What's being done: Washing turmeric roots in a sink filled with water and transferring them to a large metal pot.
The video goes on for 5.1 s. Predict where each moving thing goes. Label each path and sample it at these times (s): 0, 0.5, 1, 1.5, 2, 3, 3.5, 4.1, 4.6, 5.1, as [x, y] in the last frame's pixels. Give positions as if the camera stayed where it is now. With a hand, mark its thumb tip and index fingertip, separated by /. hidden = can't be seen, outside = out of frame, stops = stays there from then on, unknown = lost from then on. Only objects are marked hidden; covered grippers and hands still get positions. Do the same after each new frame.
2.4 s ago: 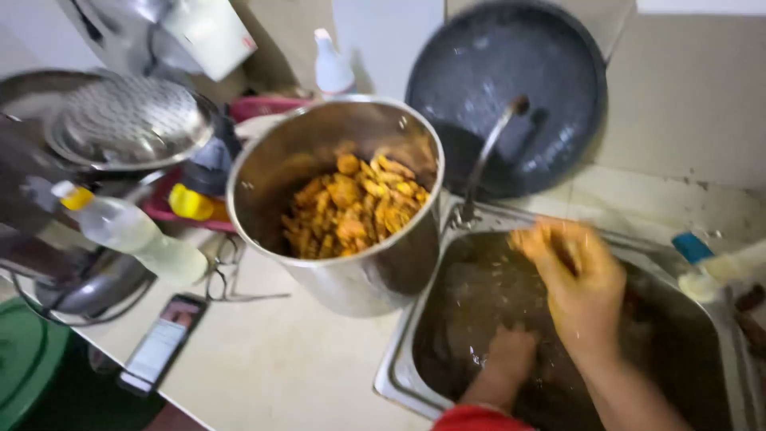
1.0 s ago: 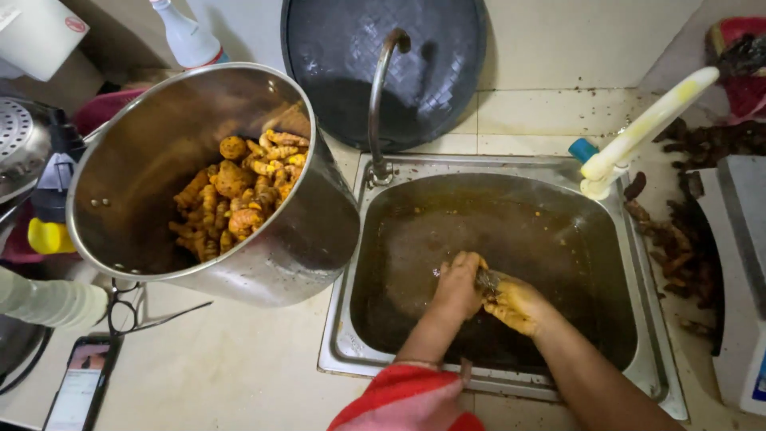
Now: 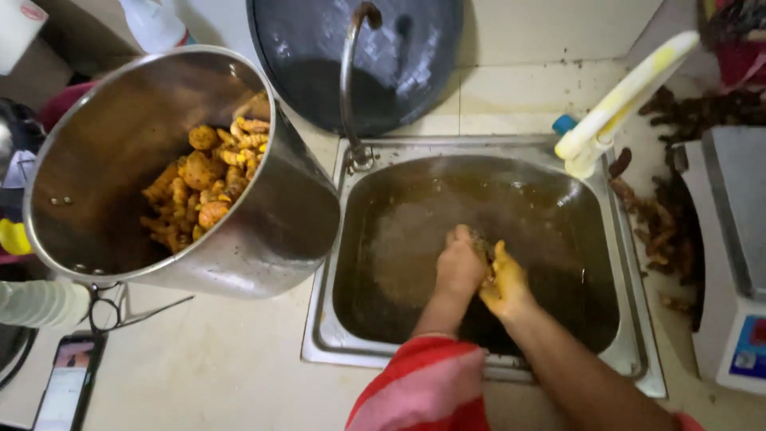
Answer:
steel wool scrubber: [481, 247] [451, 230] [493, 263] [486, 247] [480, 249] [464, 254] [419, 243] [459, 228] [413, 246] [434, 234]
handful of turmeric roots: [490, 280] [478, 254] [474, 238] [483, 244] [491, 250] [484, 258] [473, 266] [471, 254] [471, 248] [467, 246]
left hand: [479, 253]/[468, 238] [456, 235]/[431, 209] [501, 266]/[491, 250] [473, 250]/[465, 239] [435, 260]/[427, 248] [483, 254]/[469, 244] [423, 258]/[412, 239] [460, 244]/[451, 219] [422, 271]/[417, 254] [441, 245]/[433, 232]
right hand: [495, 242]/[481, 247] [484, 232]/[471, 234] [486, 236]/[475, 222] [490, 231]/[474, 237] [493, 236]/[473, 228] [480, 242]/[477, 242] [464, 267]/[467, 263] [462, 252]/[463, 243] [469, 244]/[466, 242] [473, 244]/[463, 239]

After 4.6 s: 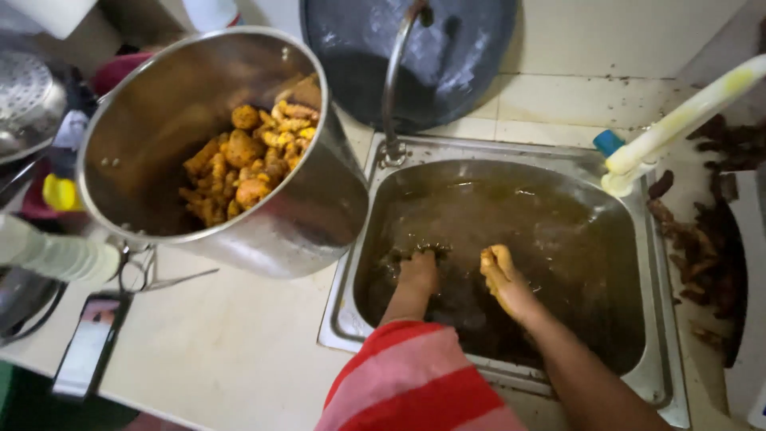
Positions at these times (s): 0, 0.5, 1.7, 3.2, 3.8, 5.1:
steel wool scrubber: [429, 253] [454, 243] hidden [505, 280] [506, 287] [425, 249]
handful of turmeric roots: [490, 261] [486, 259] [483, 255] [505, 297] [506, 301] [488, 268]
left hand: [436, 278]/[431, 261] [460, 255]/[453, 241] [425, 270]/[427, 246] [499, 288]/[505, 274] [501, 292]/[514, 284] [441, 272]/[429, 251]

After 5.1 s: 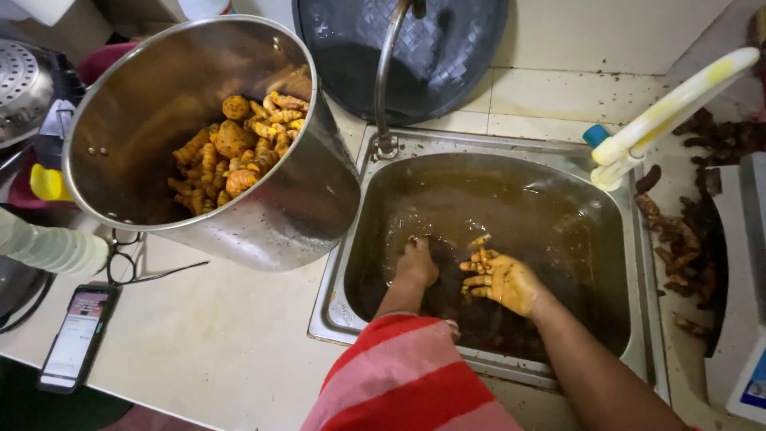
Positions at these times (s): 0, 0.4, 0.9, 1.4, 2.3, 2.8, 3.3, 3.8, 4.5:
steel wool scrubber: [419, 242] [472, 251] hidden hidden [511, 267] [495, 250] [452, 219] [497, 249] [508, 262]
left hand: [434, 265]/[422, 244] [477, 258]/[472, 244] [435, 280]/[435, 274] [445, 263]/[431, 252] [515, 286]/[511, 247] [481, 256]/[483, 242] [446, 231]/[442, 210] [515, 261]/[498, 244] [509, 264]/[498, 260]
right hand: [486, 259]/[473, 258] [486, 251]/[473, 258] [484, 284]/[479, 271] [481, 260]/[480, 256] [498, 244]/[490, 241] [491, 256]/[480, 255] [481, 249]/[465, 247] [492, 252]/[484, 252] [500, 254]/[490, 250]

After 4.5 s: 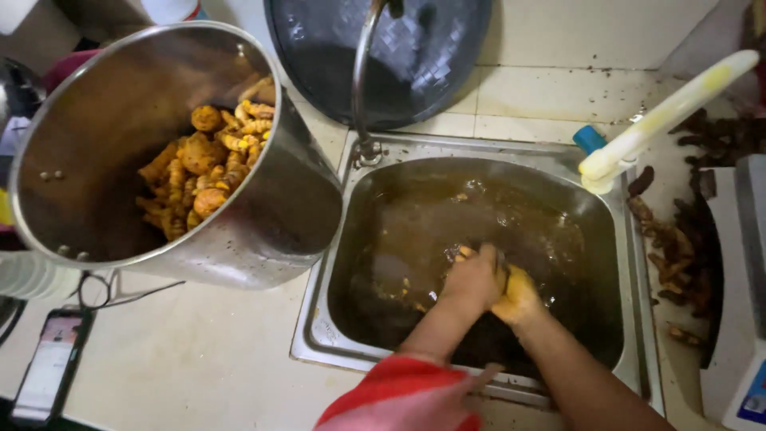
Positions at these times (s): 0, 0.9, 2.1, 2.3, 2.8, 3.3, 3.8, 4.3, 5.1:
steel wool scrubber: [499, 266] [488, 241] [465, 248] [491, 249] [482, 239] [423, 233] [488, 249] [419, 234] [489, 271]
handful of turmeric roots: [464, 253] [493, 271] [492, 271] [491, 270] [490, 268] [486, 286] [497, 268] [495, 267] [501, 277]
left hand: [501, 268]/[489, 264] [492, 251]/[479, 238] [477, 257]/[463, 244] [491, 254]/[481, 243] [487, 251]/[472, 240] [430, 244]/[414, 227] [494, 259]/[479, 248] [422, 253]/[411, 229] [479, 281]/[484, 266]
right hand: [492, 254]/[482, 251] [496, 256]/[486, 254] [493, 250]/[485, 241] [490, 244]/[480, 236] [507, 246]/[477, 245] [483, 283]/[478, 263] [513, 240]/[492, 246] [515, 236]/[486, 256] [508, 237]/[499, 265]

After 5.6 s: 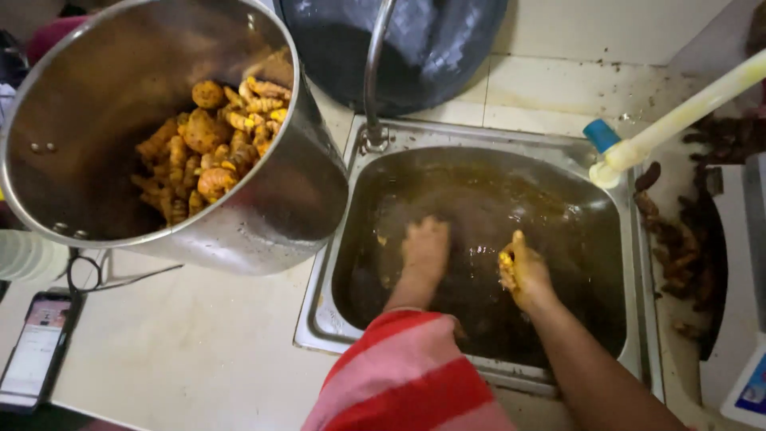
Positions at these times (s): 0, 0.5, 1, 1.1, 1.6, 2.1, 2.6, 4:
steel wool scrubber: [489, 253] [486, 241] [479, 256] [481, 252] [439, 235] [471, 240] [446, 232] [465, 233]
handful of turmeric roots: [507, 267] [502, 264] [506, 243] [502, 251] [487, 256] [486, 260] [495, 267] [484, 265]
left hand: [437, 246]/[441, 235] [494, 237]/[478, 227] [484, 240]/[478, 240] [484, 238]/[474, 232] [443, 252]/[434, 228] [466, 246]/[472, 229] [445, 244]/[446, 224] [464, 241]/[461, 221]
right hand: [519, 231]/[505, 259] [512, 233]/[499, 241] [525, 227]/[514, 223] [505, 231]/[496, 232] [488, 255]/[482, 243] [488, 252]/[477, 251] stops

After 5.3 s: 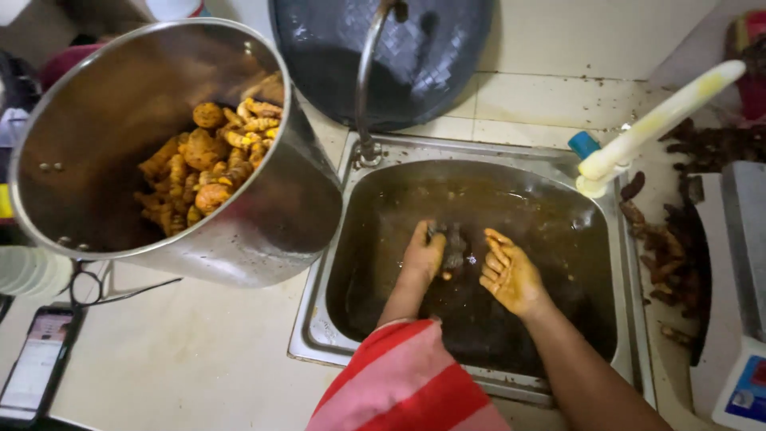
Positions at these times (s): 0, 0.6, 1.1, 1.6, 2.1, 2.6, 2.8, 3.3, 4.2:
steel wool scrubber: [451, 248] [487, 250] [483, 263] [497, 268] [410, 241] [456, 247] [410, 241] [460, 256] [434, 242]
handful of turmeric roots: [502, 263] [497, 269] [494, 270] [491, 271] [489, 272] [481, 267] [478, 267] [478, 273] [476, 261]
left hand: [441, 233]/[437, 225] [495, 257]/[482, 250] [488, 268]/[480, 257] [499, 287]/[498, 262] [415, 267]/[406, 236] [454, 262]/[454, 242] [410, 260]/[408, 238] [451, 263]/[461, 250] [429, 251]/[434, 236]
right hand: [501, 248]/[487, 235] [502, 247]/[491, 240] [496, 247]/[482, 255] [511, 213]/[475, 252] [483, 255]/[470, 247] [487, 250]/[470, 244] [484, 252]/[469, 255] [472, 272]/[469, 263] [471, 269]/[471, 251]

